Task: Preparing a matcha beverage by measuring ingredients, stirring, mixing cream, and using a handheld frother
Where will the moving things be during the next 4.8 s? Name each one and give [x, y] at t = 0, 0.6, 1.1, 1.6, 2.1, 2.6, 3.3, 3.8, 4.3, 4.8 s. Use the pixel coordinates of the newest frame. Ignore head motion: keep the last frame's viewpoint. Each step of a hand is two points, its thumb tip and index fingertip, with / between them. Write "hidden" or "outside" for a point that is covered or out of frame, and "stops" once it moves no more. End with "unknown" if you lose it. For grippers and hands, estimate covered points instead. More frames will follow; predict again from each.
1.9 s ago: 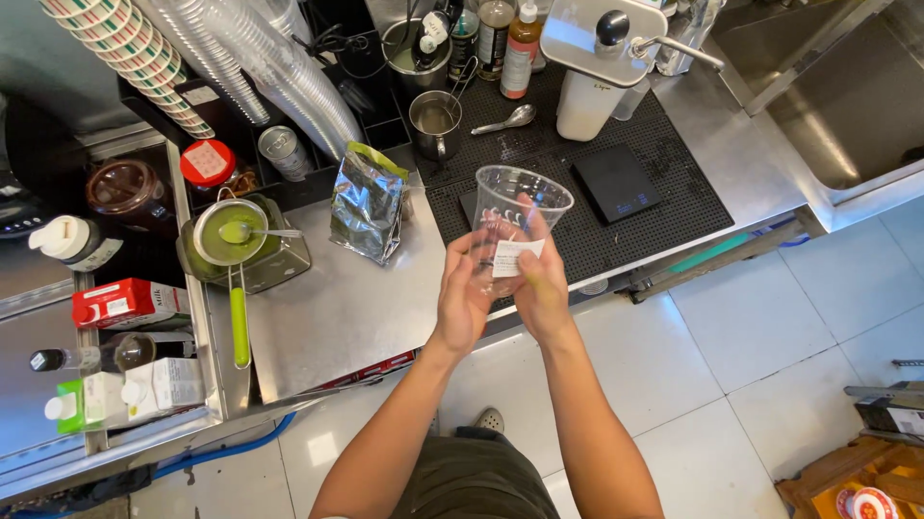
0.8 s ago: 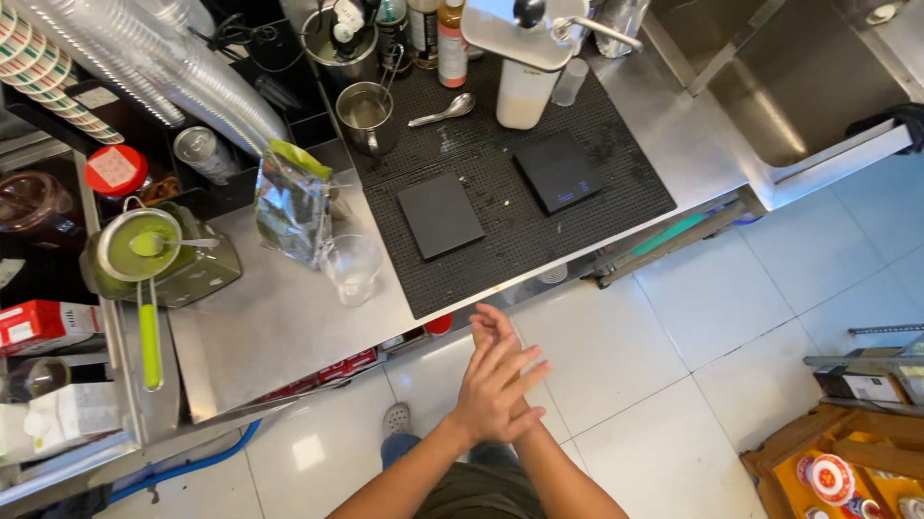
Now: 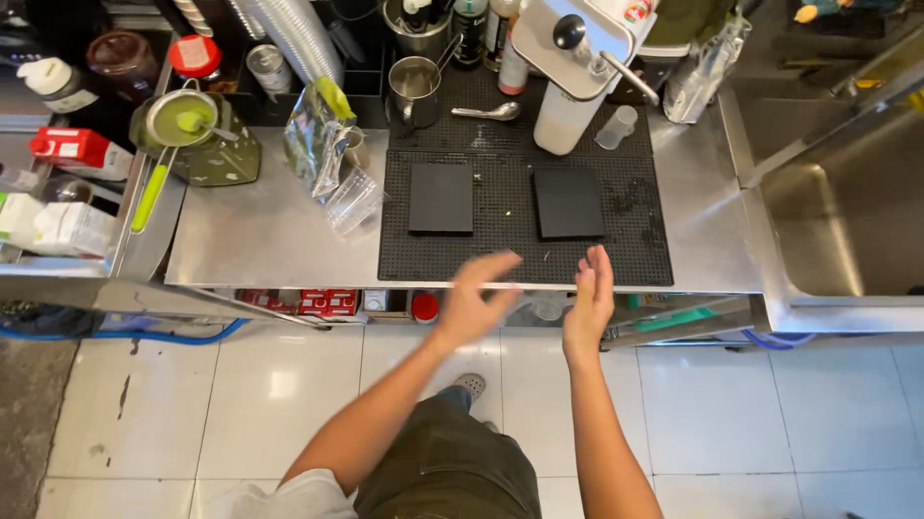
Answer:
clear plastic cup with label: [354, 205] [346, 216] [331, 216] [341, 206] stops
left hand: [512, 295]/[510, 265] [358, 247]/[348, 230] [351, 252]/[322, 216] outside/[599, 505] outside outside outside outside outside outside
right hand: [590, 271]/[599, 248] [404, 275]/[414, 247] [350, 249]/[369, 222] [572, 416]/[566, 397] outside outside outside outside outside outside

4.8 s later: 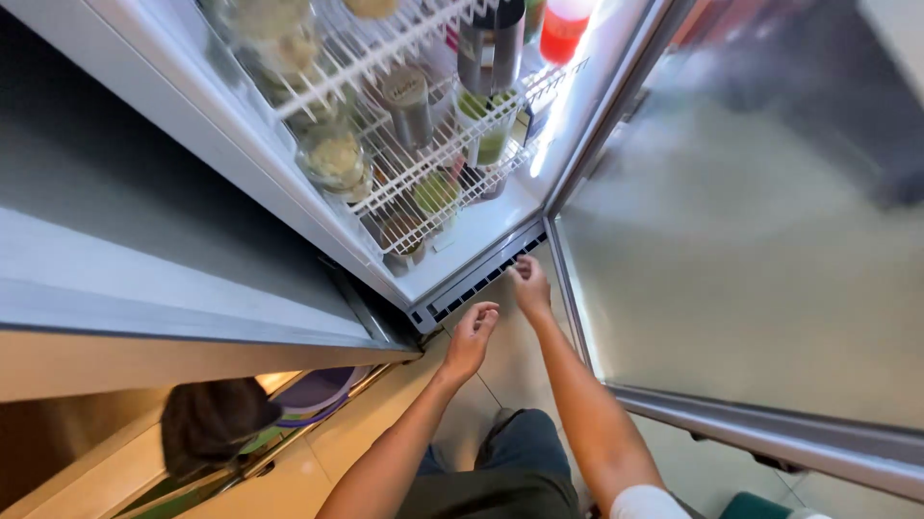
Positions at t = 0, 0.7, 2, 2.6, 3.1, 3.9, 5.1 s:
pitcher with cream-colored lid: [488, 176] [502, 212] outside outside outside outside outside
left hand: [495, 315]/[496, 310] [495, 340]/[499, 334] unknown
right hand: [510, 268]/[519, 258] [511, 202]/[522, 193] outside outside outside outside outside

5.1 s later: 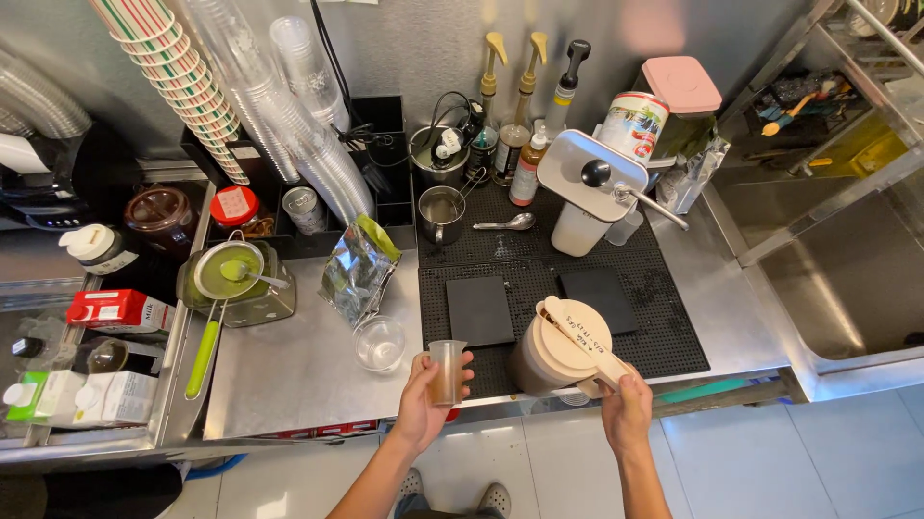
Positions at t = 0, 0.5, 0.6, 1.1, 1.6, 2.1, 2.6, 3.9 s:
pitcher with cream-colored lid: [560, 347] [563, 340] [575, 334] [653, 313] [689, 316] [688, 328] [679, 321] [697, 308]
small measuring cup: [446, 372] [448, 378] [447, 370] [499, 330] [538, 321] [539, 334] [533, 331] [535, 316]
left hand: [434, 361]/[439, 360] [452, 366]/[448, 343] [459, 368]/[443, 331] [519, 351]/[506, 297] [556, 344]/[539, 282] [555, 356]/[537, 292] [543, 352]/[529, 288] [549, 340]/[533, 280]
right hand: [628, 375]/[608, 361] [609, 350]/[612, 333] [630, 344]/[631, 324] [759, 292]/[732, 269] [771, 271]/[758, 255] [758, 291]/[753, 263] [734, 281]/[733, 254] [707, 270]/[719, 236]

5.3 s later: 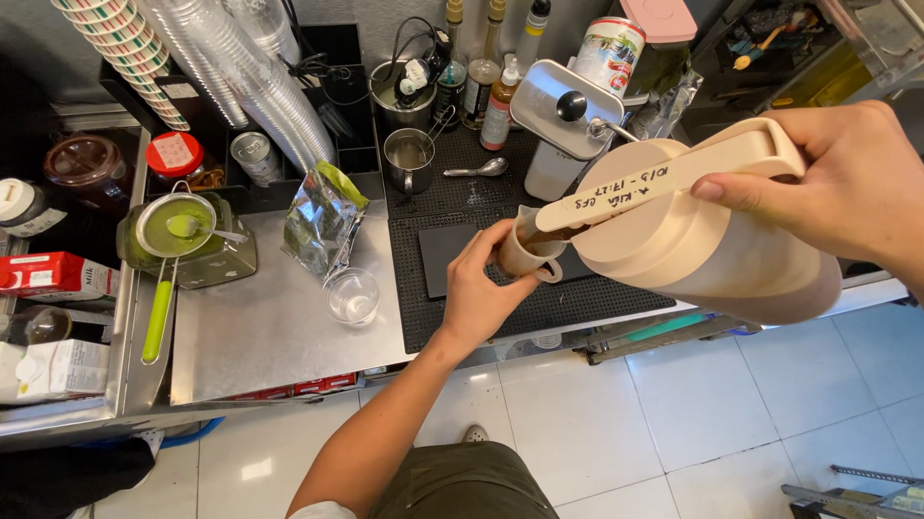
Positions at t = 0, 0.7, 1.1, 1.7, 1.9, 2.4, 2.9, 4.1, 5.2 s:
pitcher with cream-colored lid: [696, 234] [704, 237] [703, 235] [697, 239] [699, 240] [675, 248] [569, 214] [530, 201] [530, 201]
small measuring cup: [530, 245] [533, 249] [532, 249] [533, 249] [533, 250] [539, 248] [470, 222] [307, 305] [311, 298]
left hand: [542, 276]/[521, 223] [548, 277]/[522, 226] [547, 275]/[520, 226] [548, 278]/[521, 228] [548, 278]/[523, 228] [555, 275]/[531, 223] [493, 253]/[465, 202] [324, 326]/[301, 288] [371, 382]/[357, 369]
right hand: [705, 193]/[720, 158] [710, 195]/[729, 166] [707, 198]/[725, 167] [705, 203]/[721, 168] [704, 205]/[720, 170] [723, 214]/[726, 192] [627, 209]/[618, 199] [343, 326]/[373, 273] [378, 344]/[402, 295]

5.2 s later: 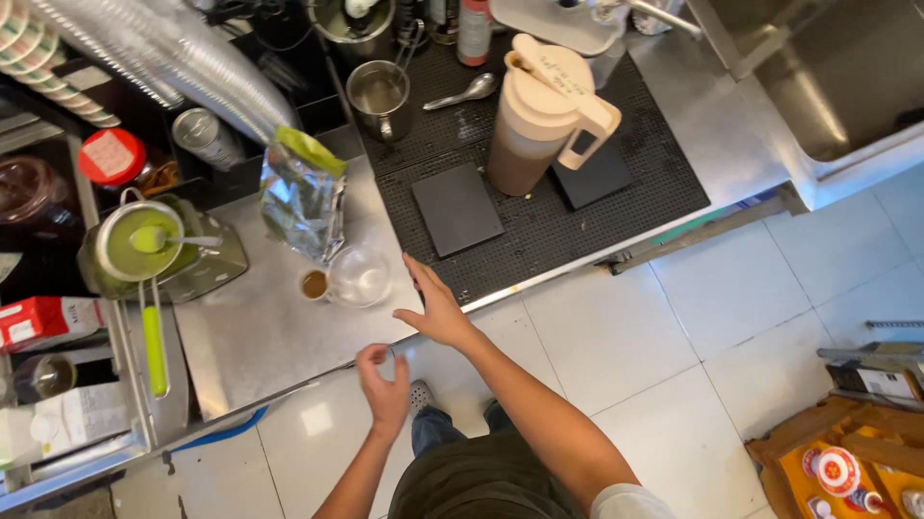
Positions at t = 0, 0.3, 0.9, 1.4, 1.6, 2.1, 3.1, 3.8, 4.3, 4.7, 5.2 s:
left hand: [402, 353]/[385, 344] [682, 324]/[685, 318] outside outside outside outside outside outside outside outside outside
right hand: [399, 317]/[412, 260] [703, 332]/[695, 315] outside outside outside outside outside outside outside outside outside

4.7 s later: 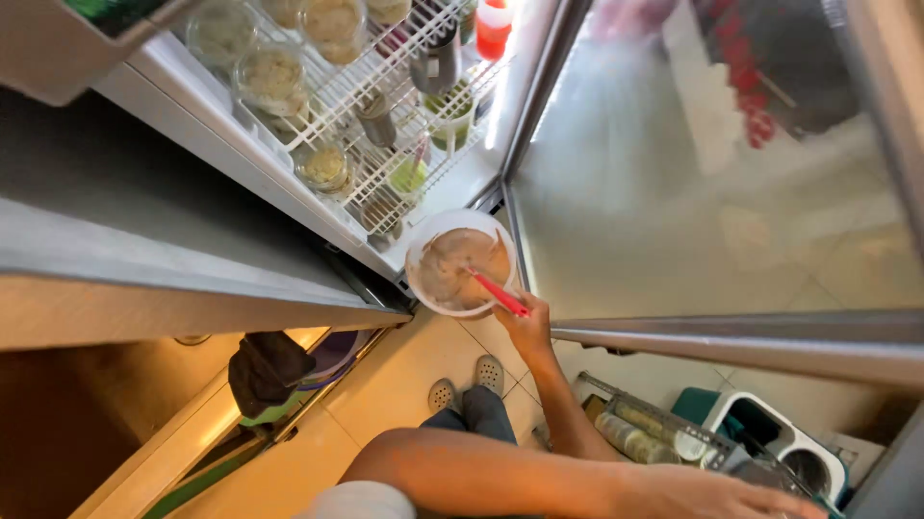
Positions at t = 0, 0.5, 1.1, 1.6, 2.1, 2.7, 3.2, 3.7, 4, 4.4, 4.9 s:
glass fridge door: [693, 180] [569, 233] outside hidden hidden hidden hidden hidden hidden hidden hidden
plastic jug of beige cream: [461, 262] [432, 421] outside outside outside outside outside stops
red-handled spatula: [494, 290] [485, 414] outside outside outside outside outside outside outside outside outside
left hand: [751, 514]/[789, 511] [608, 460]/[613, 426] outside outside outside outside outside outside outside outside unknown
right hand: [494, 305]/[498, 298] [493, 434]/[503, 409] outside outside outside outside outside outside outside unknown

